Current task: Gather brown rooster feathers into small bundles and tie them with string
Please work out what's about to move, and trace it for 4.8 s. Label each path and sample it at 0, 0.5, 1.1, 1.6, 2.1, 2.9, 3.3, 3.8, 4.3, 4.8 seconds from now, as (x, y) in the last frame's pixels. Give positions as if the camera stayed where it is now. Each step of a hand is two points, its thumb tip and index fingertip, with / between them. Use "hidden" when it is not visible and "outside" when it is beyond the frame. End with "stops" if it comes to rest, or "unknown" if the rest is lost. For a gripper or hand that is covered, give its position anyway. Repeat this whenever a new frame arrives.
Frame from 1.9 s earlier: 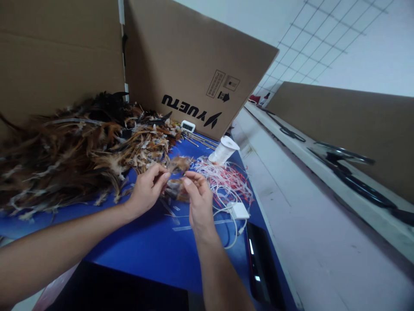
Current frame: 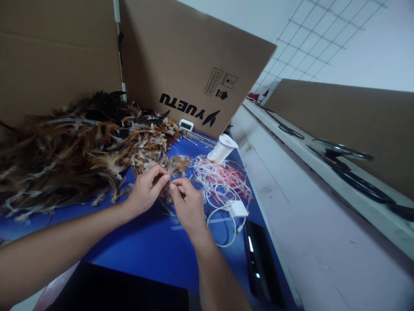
small bundle of brown feathers: (173, 167) (173, 167) (174, 167) (174, 168) (176, 172) (180, 177) (180, 176) (174, 168) (160, 161) (165, 165)
left hand: (169, 176)/(166, 181) (168, 176)/(166, 180) (169, 177)/(167, 181) (168, 175)/(166, 181) (170, 179)/(169, 183) (169, 182)/(169, 185) (169, 182)/(168, 187) (171, 177)/(166, 183) (167, 167)/(160, 170) (169, 171)/(163, 178)
right hand: (173, 185)/(169, 187) (169, 187)/(166, 190) (174, 184)/(171, 188) (178, 183)/(176, 187) (179, 184)/(177, 189) (180, 186)/(178, 192) (179, 186)/(177, 190) (193, 176)/(191, 174) (168, 195)/(161, 194) (164, 193)/(157, 189)

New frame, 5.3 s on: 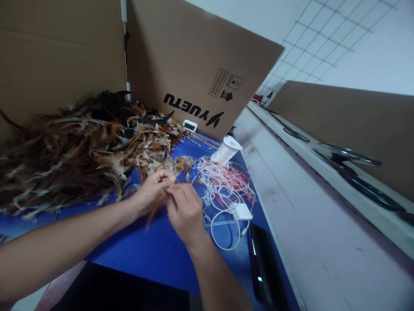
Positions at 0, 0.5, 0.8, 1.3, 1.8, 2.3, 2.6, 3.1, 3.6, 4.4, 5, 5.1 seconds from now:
small bundle of brown feathers: (173, 168) (177, 169) (178, 170) (179, 172) (181, 173) (183, 174) (183, 174) (174, 160) (166, 149) (174, 159) stops
brown rooster feather: (157, 204) (190, 182) (191, 182) (190, 183) hidden hidden hidden hidden hidden hidden hidden hidden
left hand: (178, 178)/(172, 182) (177, 180)/(173, 186) (176, 181)/(172, 188) (176, 180)/(172, 188) (176, 182)/(172, 189) (175, 183)/(171, 190) (175, 182)/(172, 189) (167, 167)/(165, 173) (160, 156)/(156, 161) (167, 163)/(163, 168) (170, 167)/(166, 172) (170, 167)/(166, 172)
right hand: (172, 194)/(166, 195) (186, 181)/(187, 182) (187, 181)/(190, 184) (188, 181)/(191, 184) (188, 182)/(190, 185) (185, 182)/(188, 185) (185, 182)/(187, 185) (185, 187)/(184, 188) (172, 197)/(168, 197) (177, 191)/(179, 194) (181, 187)/(187, 187) (182, 187)/(188, 187)

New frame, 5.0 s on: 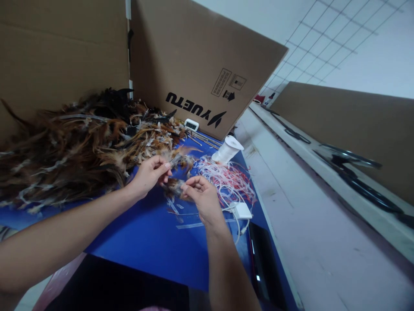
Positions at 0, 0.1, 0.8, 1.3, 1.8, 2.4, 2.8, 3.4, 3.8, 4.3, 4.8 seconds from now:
small bundle of brown feathers: (178, 159) (178, 159) (179, 164) (180, 165) (181, 165) (182, 169) (182, 171) (181, 172) (182, 173) (182, 164) (181, 167)
brown rooster feather: (176, 186) (177, 186) (167, 188) (163, 204) (163, 205) (183, 184) (183, 182) hidden hidden hidden hidden
left hand: (173, 165)/(168, 170) (173, 165)/(168, 170) (174, 172)/(170, 177) (172, 174)/(170, 179) (173, 174)/(172, 177) (177, 177)/(173, 184) (178, 181)/(174, 188) (179, 181)/(174, 189) (179, 181)/(173, 189) (176, 171)/(172, 178) (178, 174)/(173, 180)
right hand: (183, 185)/(188, 185) (184, 185)/(189, 184) (179, 189)/(184, 187) (161, 196)/(166, 200) (158, 200)/(163, 204) (187, 181)/(188, 179) (189, 182)/(187, 180) (188, 182)/(184, 181) (186, 182)/(183, 181) (180, 183)/(179, 182) (183, 181)/(183, 179)

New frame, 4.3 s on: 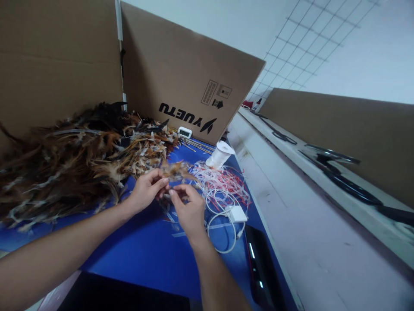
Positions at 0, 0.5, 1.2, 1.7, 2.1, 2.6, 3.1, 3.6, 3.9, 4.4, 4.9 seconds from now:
small bundle of brown feathers: (175, 172) (174, 175) (149, 147) (155, 151) (156, 152) (158, 157) (168, 167) (172, 171) (172, 171) (175, 175) (175, 175)
left hand: (169, 179)/(166, 186) (171, 182)/(167, 188) (150, 156)/(144, 161) (153, 160)/(148, 164) (156, 162)/(150, 165) (157, 163)/(152, 167) (163, 170)/(159, 174) (168, 178)/(165, 183) (166, 178)/(163, 184) (168, 182)/(167, 187) (168, 182)/(167, 186)
right hand: (173, 191)/(173, 190) (176, 189)/(176, 186) (180, 196)/(175, 195) (180, 194)/(176, 191) (167, 203)/(167, 203) (168, 204)/(168, 209) (169, 205)/(170, 209) (173, 199)/(172, 203) (174, 197)/(174, 201) (164, 194)/(169, 193) (172, 190)/(177, 195)

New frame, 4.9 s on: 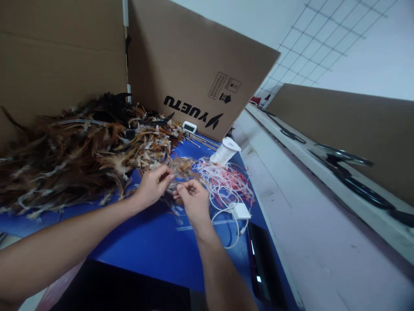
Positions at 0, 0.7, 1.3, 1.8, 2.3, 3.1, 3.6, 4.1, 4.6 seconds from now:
small bundle of brown feathers: (180, 169) (181, 170) (179, 179) (179, 182) (179, 188) (181, 171) (179, 169) (176, 163) (177, 162)
left hand: (173, 176)/(172, 180) (173, 177)/(171, 182) (173, 182)/(172, 188) (171, 184)/(171, 190) (169, 186)/(170, 190) (172, 177)/(169, 183) (174, 175)/(169, 181) (172, 168)/(164, 171) (170, 165)/(162, 167)
right hand: (177, 184)/(182, 189) (177, 188)/(174, 188) (185, 185)/(182, 184) (186, 186)/(182, 185) (186, 188)/(185, 184) (208, 180)/(209, 174) (217, 179)/(211, 175) (194, 182)/(191, 181) (181, 199)/(180, 198)

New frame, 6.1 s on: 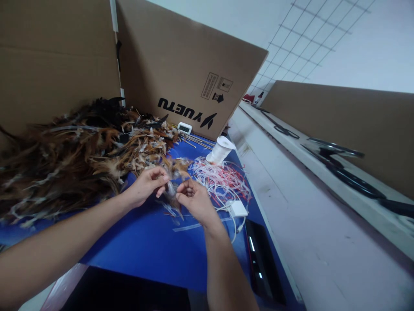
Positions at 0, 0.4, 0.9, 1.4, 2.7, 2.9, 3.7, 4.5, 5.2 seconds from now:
small bundle of brown feathers: (174, 169) (175, 170) (172, 168) (177, 175) (182, 191) (182, 191) (182, 192) (181, 192) (169, 167)
left hand: (172, 178)/(166, 181) (173, 179)/(167, 182) (172, 175)/(165, 179) (173, 179)/(169, 183) (174, 191)/(169, 197) (174, 191)/(169, 198) (175, 192)/(170, 198) (174, 191)/(168, 198) (168, 176)/(161, 183)
right hand: (178, 194)/(179, 192) (178, 193)/(178, 191) (169, 191)/(171, 185) (176, 184)/(174, 185) (187, 187)/(185, 191) (185, 189)/(183, 192) (184, 191)/(181, 192) (183, 191)/(179, 193) (196, 178)/(193, 183)

